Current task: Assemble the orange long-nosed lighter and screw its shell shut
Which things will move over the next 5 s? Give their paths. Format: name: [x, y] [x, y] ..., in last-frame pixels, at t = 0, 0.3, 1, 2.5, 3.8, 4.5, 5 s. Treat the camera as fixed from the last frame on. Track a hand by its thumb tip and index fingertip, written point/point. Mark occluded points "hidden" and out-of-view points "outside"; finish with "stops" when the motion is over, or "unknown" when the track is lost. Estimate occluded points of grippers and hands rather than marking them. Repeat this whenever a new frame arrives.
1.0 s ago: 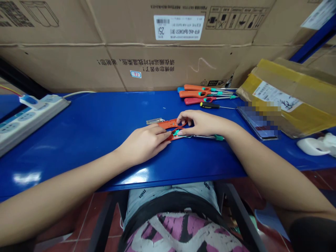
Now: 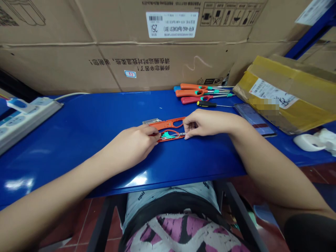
left hand: [158, 141]/[158, 142] [158, 141]/[157, 143] [158, 140]/[158, 142] [157, 141]/[161, 141] [163, 139]/[169, 136] [165, 138]/[170, 137] [154, 121]/[155, 116]
right hand: [185, 139]/[188, 136] [187, 140]/[191, 137] [182, 139]/[190, 137] [181, 137]/[184, 133] [182, 133]/[180, 134] [180, 138]/[180, 138] [177, 141]/[179, 141]

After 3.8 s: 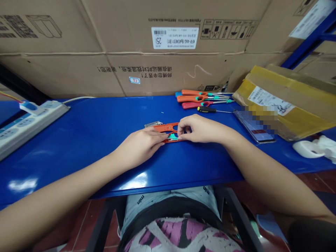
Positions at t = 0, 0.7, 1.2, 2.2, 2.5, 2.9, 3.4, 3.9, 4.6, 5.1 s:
clear lighter fuel tank: [152, 125] [152, 125] [150, 124] [162, 133] [164, 134] [163, 138] [163, 141] stops
left hand: [164, 143]/[170, 140] [166, 142]/[171, 141] [156, 125]/[157, 120] [164, 137]/[164, 132] [165, 139]/[166, 134] [162, 143]/[167, 138] [159, 147]/[164, 141] [159, 148]/[165, 141] [161, 149]/[166, 144] [161, 146]/[166, 142]
right hand: [182, 137]/[180, 139] [180, 142]/[180, 142] [178, 145]/[180, 145] [175, 144]/[175, 143] [175, 144]/[174, 144] [176, 143]/[176, 144] [174, 142]/[172, 144] stops

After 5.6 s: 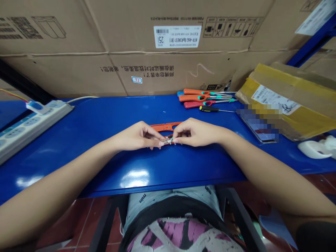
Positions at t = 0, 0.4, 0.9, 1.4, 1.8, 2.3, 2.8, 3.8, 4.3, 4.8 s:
left hand: [164, 146]/[169, 142] [164, 147]/[170, 143] [164, 147]/[169, 142] [164, 147]/[168, 143] [165, 144]/[168, 141] [166, 144]/[167, 140] [158, 139]/[160, 137] [163, 143]/[160, 138] [162, 142]/[161, 139] [169, 140]/[166, 137]
right hand: [176, 143]/[174, 145] [175, 143]/[174, 145] [176, 142]/[174, 145] [176, 142]/[176, 145] [176, 131]/[177, 136] [169, 138]/[171, 140] [170, 138]/[172, 140] [169, 139]/[170, 136] [171, 138]/[169, 137] [184, 142]/[188, 137]

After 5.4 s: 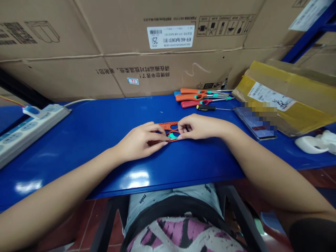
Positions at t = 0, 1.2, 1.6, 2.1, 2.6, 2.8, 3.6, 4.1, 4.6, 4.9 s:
orange lighter shell cover: [168, 126] [168, 126] [168, 126] [168, 126] [167, 122] [161, 117] [166, 128] [163, 127] [164, 132] [165, 135]
left hand: [164, 142]/[171, 141] [165, 142]/[169, 136] [166, 142]/[168, 139] [165, 141]/[169, 141] [164, 131]/[168, 124] [150, 112]/[149, 107] [160, 127]/[161, 123] [161, 134]/[164, 121] [162, 140]/[164, 130] [163, 141]/[165, 133]
right hand: [179, 139]/[184, 136] [186, 137]/[190, 135] [185, 137]/[192, 135] [175, 131]/[176, 128] [179, 122]/[181, 123] [176, 117]/[179, 117] [176, 132]/[171, 119] [171, 126]/[175, 130] [174, 138]/[172, 130] [175, 139]/[172, 133]

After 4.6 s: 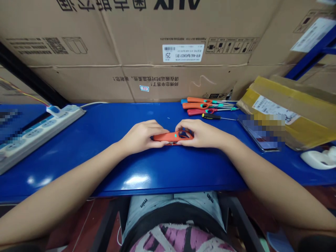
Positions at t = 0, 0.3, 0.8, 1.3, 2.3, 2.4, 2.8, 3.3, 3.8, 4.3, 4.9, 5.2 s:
orange long-nosed lighter body: [174, 143] [175, 144] [175, 143] [174, 137] [175, 130] [176, 129] [175, 134] [172, 136] [172, 132] [172, 132] [176, 129] [173, 124]
orange lighter shell cover: [171, 137] [172, 139] [172, 140] [171, 135] [172, 128] [172, 127] [172, 133] [168, 135] [168, 130] [168, 130] [172, 128] [168, 123]
left hand: [168, 144]/[170, 135] [169, 146]/[171, 138] [168, 147]/[170, 140] [167, 140]/[171, 134] [161, 132]/[164, 130] [161, 132]/[164, 130] [169, 138]/[164, 140] [167, 129]/[164, 139] [167, 137]/[172, 131] [168, 136]/[169, 130] [162, 134]/[164, 127] [157, 129]/[158, 123]
right hand: [180, 143]/[178, 136] [180, 144]/[178, 138] [177, 146]/[177, 139] [178, 138]/[174, 137] [182, 132]/[188, 132] [182, 132]/[188, 132] [176, 137]/[181, 136] [175, 145]/[171, 131] [179, 133]/[174, 127] [177, 134]/[175, 133] [180, 133]/[184, 133] [185, 127]/[189, 129]

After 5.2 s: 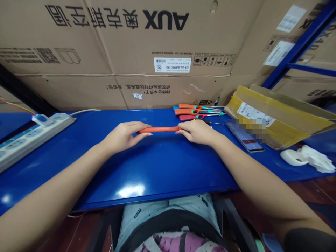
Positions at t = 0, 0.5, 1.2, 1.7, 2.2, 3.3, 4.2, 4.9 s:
orange long-nosed lighter body: [166, 130] [166, 133] [166, 133] [168, 136] [167, 139] [170, 144] [175, 149] [175, 150]
orange lighter shell cover: [161, 129] [161, 131] [161, 132] [163, 135] [163, 138] [166, 143] [171, 148] [171, 149]
tiny silver screw: [161, 124] [161, 124] [161, 124] [161, 124] [161, 124] [161, 124] [165, 134] [160, 139]
left hand: [150, 135]/[151, 129] [151, 139]/[154, 131] [148, 134]/[156, 123] [157, 144]/[159, 133] [158, 144]/[158, 137] [165, 150]/[163, 142] [167, 156]/[166, 148] [164, 158]/[166, 148]
right hand: [177, 132]/[181, 134] [175, 135]/[177, 137] [181, 130]/[182, 133] [183, 134]/[185, 135] [179, 137]/[182, 138] [173, 129]/[170, 128] [162, 134]/[165, 133] [160, 141]/[160, 138]

